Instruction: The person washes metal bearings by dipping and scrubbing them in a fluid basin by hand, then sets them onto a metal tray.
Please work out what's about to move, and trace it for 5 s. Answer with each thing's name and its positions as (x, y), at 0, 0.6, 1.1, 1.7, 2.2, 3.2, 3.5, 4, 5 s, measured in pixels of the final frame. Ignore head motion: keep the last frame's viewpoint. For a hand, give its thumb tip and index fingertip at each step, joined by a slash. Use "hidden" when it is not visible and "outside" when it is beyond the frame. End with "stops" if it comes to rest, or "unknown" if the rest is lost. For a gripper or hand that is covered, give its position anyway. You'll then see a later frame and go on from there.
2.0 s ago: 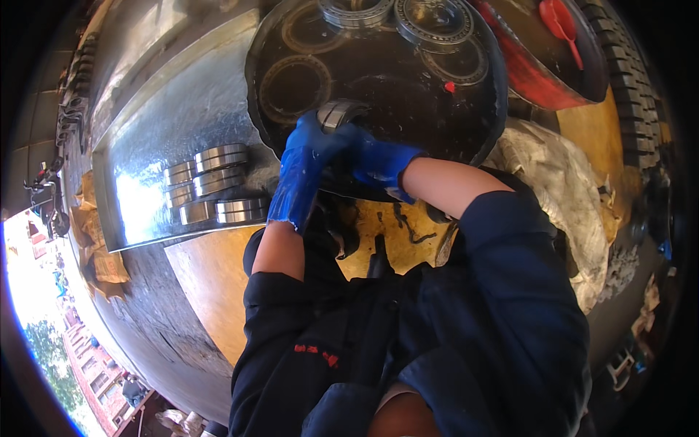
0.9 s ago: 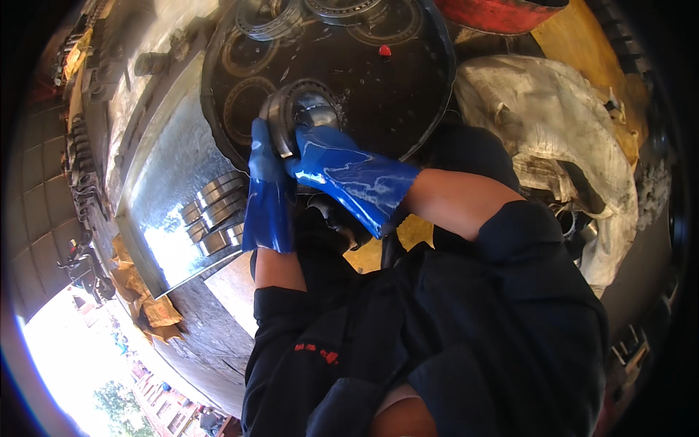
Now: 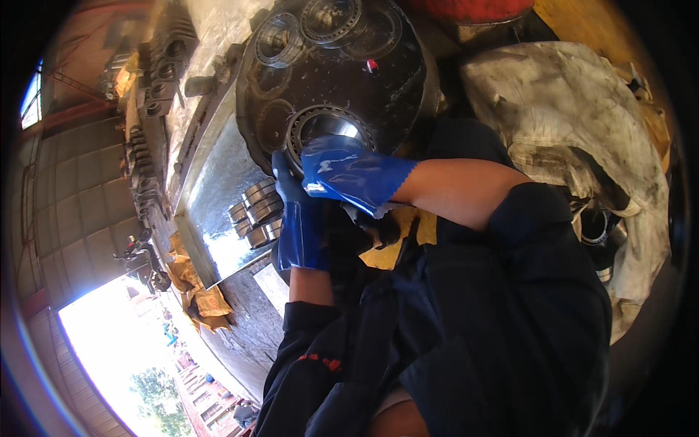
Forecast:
left hand: (276, 155)/(300, 148) (283, 153)/(306, 140) (290, 143)/(306, 128) (293, 143)/(308, 128) (289, 145)/(305, 131) stops
right hand: (309, 184)/(310, 175) (321, 185)/(324, 180) (319, 175)/(318, 159) (323, 168)/(327, 154) (325, 171)/(332, 155) (324, 174)/(336, 162) (321, 178)/(334, 164) (320, 179)/(333, 168) (319, 180)/(328, 168)

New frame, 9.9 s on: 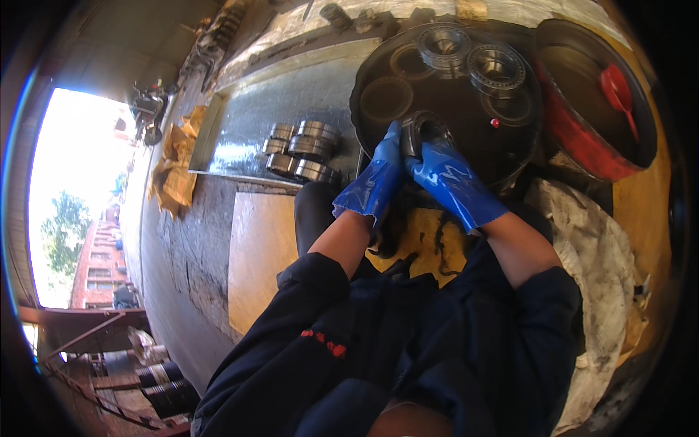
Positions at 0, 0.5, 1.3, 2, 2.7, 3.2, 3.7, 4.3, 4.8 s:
steel roller bearing: (425, 137) (423, 137) (312, 83) (350, 117) (323, 117) (286, 112) stops
steel roller bearing: (386, 98) (386, 98) (386, 98) (386, 98) (386, 98) (386, 98) (391, 98) (405, 114) (427, 141)
left hand: (409, 129)/(410, 125) (407, 118)/(426, 123) (303, 73)/(315, 71) (326, 104)/(345, 112) (302, 108)/(312, 109) (362, 101)/(375, 106) (348, 88)/(360, 98) (344, 88)/(357, 98) (365, 94)/(375, 107)
right hand: (411, 163)/(421, 164) (417, 150)/(428, 152) (316, 74)/(330, 71) (341, 106)/(349, 105) (319, 105)/(324, 108) (430, 159)/(438, 149) (391, 126)/(392, 117) (411, 143)/(409, 140) (431, 167)/(430, 165)

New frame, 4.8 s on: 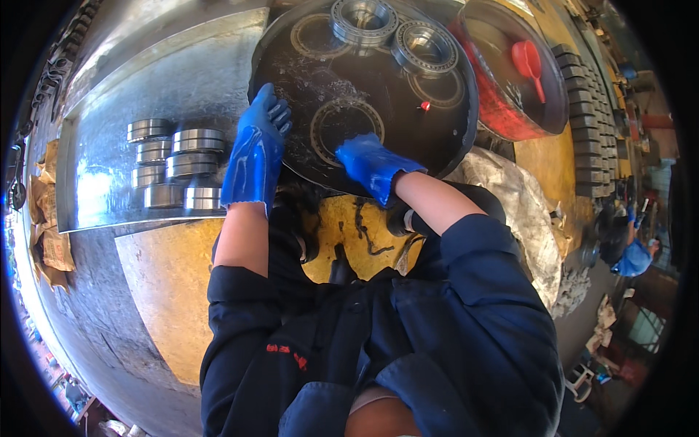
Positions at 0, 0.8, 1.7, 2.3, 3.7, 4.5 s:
steel roller bearing: (346, 132) (331, 113) (335, 127) stops
left hand: (269, 84)/(276, 97) (311, 111)/(314, 121) (339, 127)/(309, 122) (340, 128)/(299, 115) stops
right hand: (352, 160)/(348, 157) (328, 145)/(329, 137) (313, 167)/(312, 149) (312, 159)/(307, 153) (312, 156)/(304, 147) (314, 143)/(304, 138)

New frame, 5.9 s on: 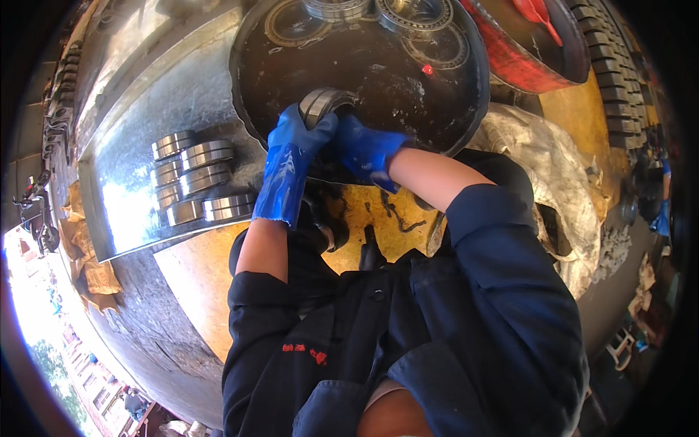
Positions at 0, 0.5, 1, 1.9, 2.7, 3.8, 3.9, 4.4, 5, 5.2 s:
right hand: (320, 122)/(307, 121) (312, 130)/(301, 125) (315, 137)/(304, 130) (307, 135)/(299, 129) unknown

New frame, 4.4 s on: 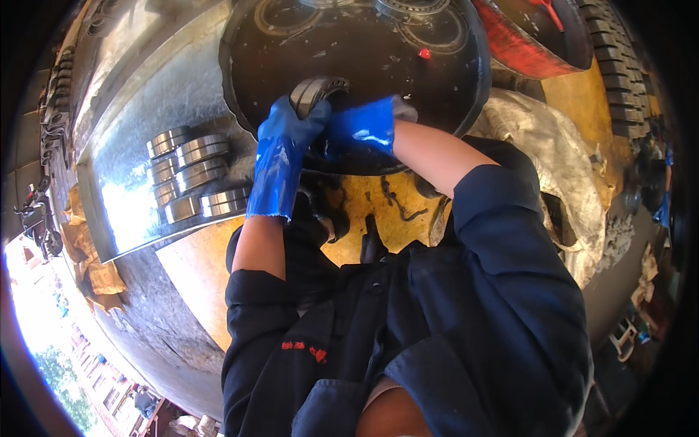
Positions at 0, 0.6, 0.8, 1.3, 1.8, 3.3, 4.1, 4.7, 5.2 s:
steel roller bearing: (320, 104) (319, 106) (319, 105) (321, 104) (323, 103) (325, 113) (320, 128) (318, 117) (315, 119)
left hand: (327, 106)/(291, 104) (324, 101)/(291, 102) (325, 101)/(286, 103) (329, 100)/(290, 102) (329, 102)/(290, 104) (330, 83)/(308, 84) (327, 82)/(312, 85) (332, 122)/(306, 118) (309, 109)/(311, 101)
right hand: (314, 128)/(306, 123) (308, 134)/(302, 129) (316, 136)/(308, 134) (310, 132)/(304, 129) (312, 135)/(305, 131) (334, 125)/(331, 119) (349, 145)/(343, 137) (350, 143)/(350, 141) (348, 130)/(342, 121)

